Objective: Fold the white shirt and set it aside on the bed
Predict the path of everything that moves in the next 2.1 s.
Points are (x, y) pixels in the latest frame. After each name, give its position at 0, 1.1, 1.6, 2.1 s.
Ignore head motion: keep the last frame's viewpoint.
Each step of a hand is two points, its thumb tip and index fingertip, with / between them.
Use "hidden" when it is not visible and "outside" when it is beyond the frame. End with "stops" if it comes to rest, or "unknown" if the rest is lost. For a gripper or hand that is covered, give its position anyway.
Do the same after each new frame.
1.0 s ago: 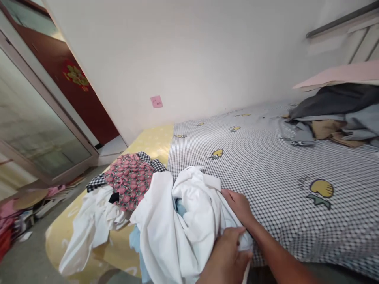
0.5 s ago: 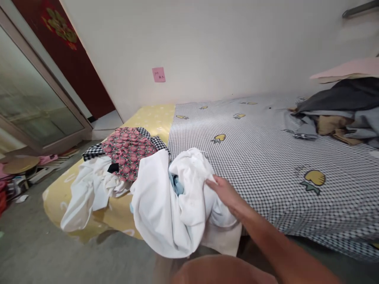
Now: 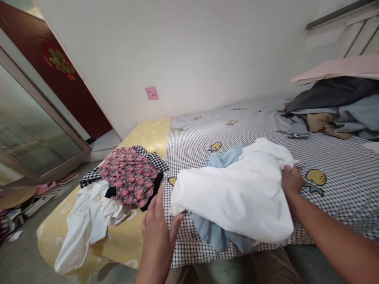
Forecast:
white shirt: (240, 193) (222, 201) (211, 199) (216, 206)
light blue shirt: (216, 232) (182, 150) (155, 166) (131, 179)
left hand: (179, 219)/(167, 198) (183, 156)/(182, 153) unknown
right hand: (289, 162)/(280, 166) (287, 165)/(279, 165) (282, 167)/(274, 165) (277, 168)/(271, 166)

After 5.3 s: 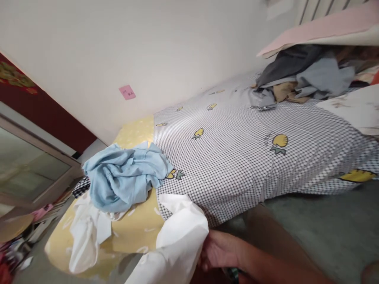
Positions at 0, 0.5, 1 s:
white shirt: (175, 248) (195, 201) (212, 160)

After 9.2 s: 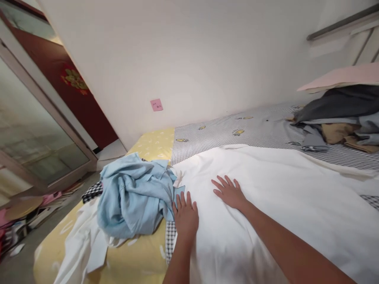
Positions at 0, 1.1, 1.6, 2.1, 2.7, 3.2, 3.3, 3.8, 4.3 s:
white shirt: (266, 205) (267, 200) (286, 204) (294, 234) (298, 235) (295, 243) (296, 241) (293, 234) (292, 227)
left hand: (192, 203)/(188, 192) (190, 215)/(185, 202) (207, 240)/(200, 213) (221, 281)/outside outside outside outside outside/(212, 279) outside
right hand: (215, 190)/(213, 181) (183, 178)/(183, 178) (223, 155)/(223, 154) (249, 174)/(258, 166) outside outside outside outside outside

